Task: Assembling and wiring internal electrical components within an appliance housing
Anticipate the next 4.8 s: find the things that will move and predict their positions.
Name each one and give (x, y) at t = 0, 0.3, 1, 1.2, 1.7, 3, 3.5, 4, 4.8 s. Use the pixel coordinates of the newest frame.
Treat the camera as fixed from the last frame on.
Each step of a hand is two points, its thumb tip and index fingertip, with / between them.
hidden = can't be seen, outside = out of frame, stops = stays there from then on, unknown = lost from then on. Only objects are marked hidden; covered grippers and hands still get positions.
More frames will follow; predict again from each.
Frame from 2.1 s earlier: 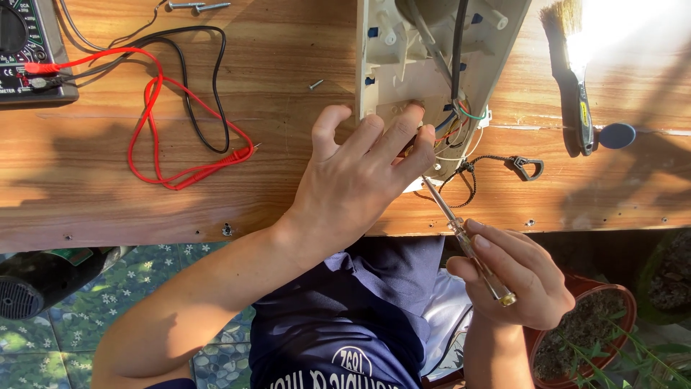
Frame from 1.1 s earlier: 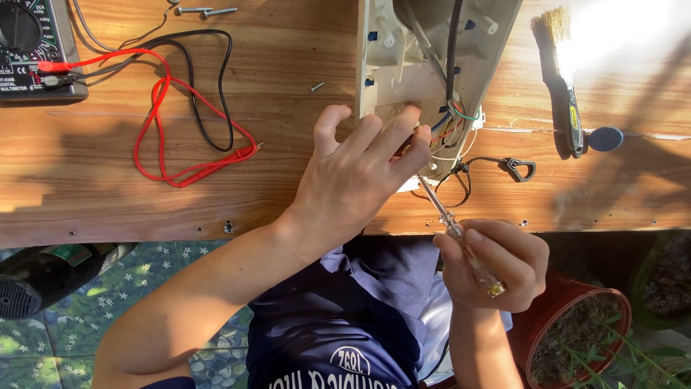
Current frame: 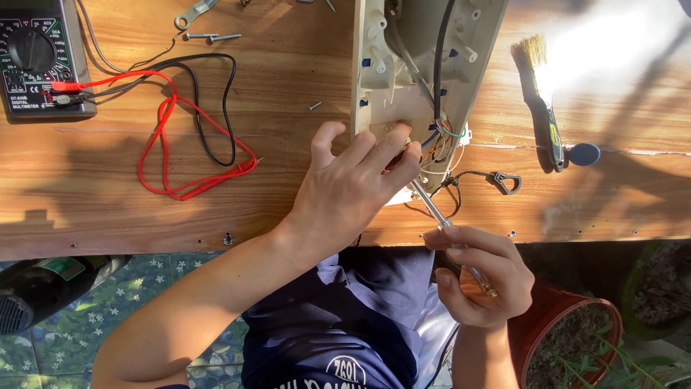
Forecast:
clear-handled screwdriver: (452, 237) (457, 243) (451, 241) (450, 240) (437, 244) (442, 236) (447, 242) (437, 244) (425, 242)
left hand: (383, 153)/(406, 150) (396, 151)/(406, 149) (392, 150)/(404, 149) (394, 148)/(404, 149) (396, 148)/(407, 149) (382, 153)/(406, 150) (378, 154)/(406, 147) (397, 152)/(408, 147) (421, 208)/(420, 212)
right hand: (444, 268)/(453, 254) (466, 264)/(482, 259) (457, 262)/(465, 255) (456, 257)/(465, 253) (425, 258)/(443, 246) (438, 251)/(436, 245) (441, 255)/(453, 246) (418, 259)/(451, 246) (425, 278)/(436, 272)

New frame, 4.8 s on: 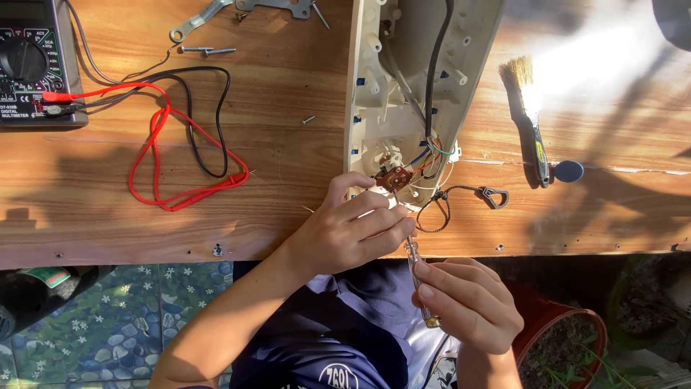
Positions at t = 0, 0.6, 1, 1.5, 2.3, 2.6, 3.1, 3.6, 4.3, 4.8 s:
clear-handled screwdriver: (413, 258) (414, 260) (401, 258) (418, 257) (436, 252) (441, 249) (442, 249) (424, 255) (430, 246) (425, 246)
left hand: (410, 224)/(409, 229) (410, 237)/(415, 231) (399, 237)/(408, 230) (418, 234)/(416, 228) (380, 172)/(391, 165) (384, 171)/(392, 170) (390, 181)/(393, 172) (387, 180)/(393, 177) (391, 172)/(394, 178) (387, 173)/(395, 181)
right hand: (413, 294)/(424, 288) (398, 301)/(433, 297) (405, 306)/(409, 299) (412, 298)/(471, 307) (449, 287)/(467, 278) (451, 278)/(470, 271) (446, 269)/(469, 269) (429, 264)/(435, 255) (437, 251)/(428, 271) (420, 241)/(452, 294)

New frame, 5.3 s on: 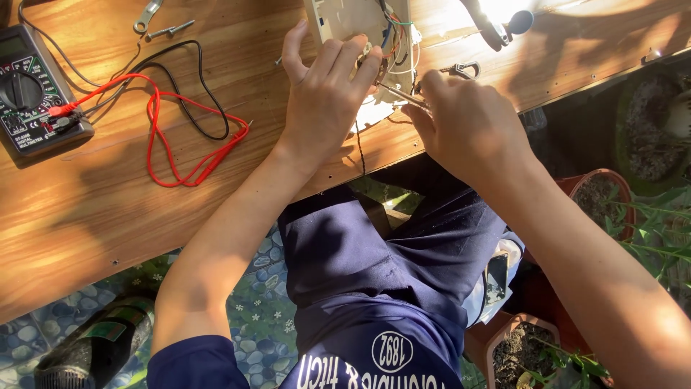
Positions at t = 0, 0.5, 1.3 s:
left hand: (362, 54)/(372, 53) (369, 87)/(370, 47) (354, 58)/(372, 50)

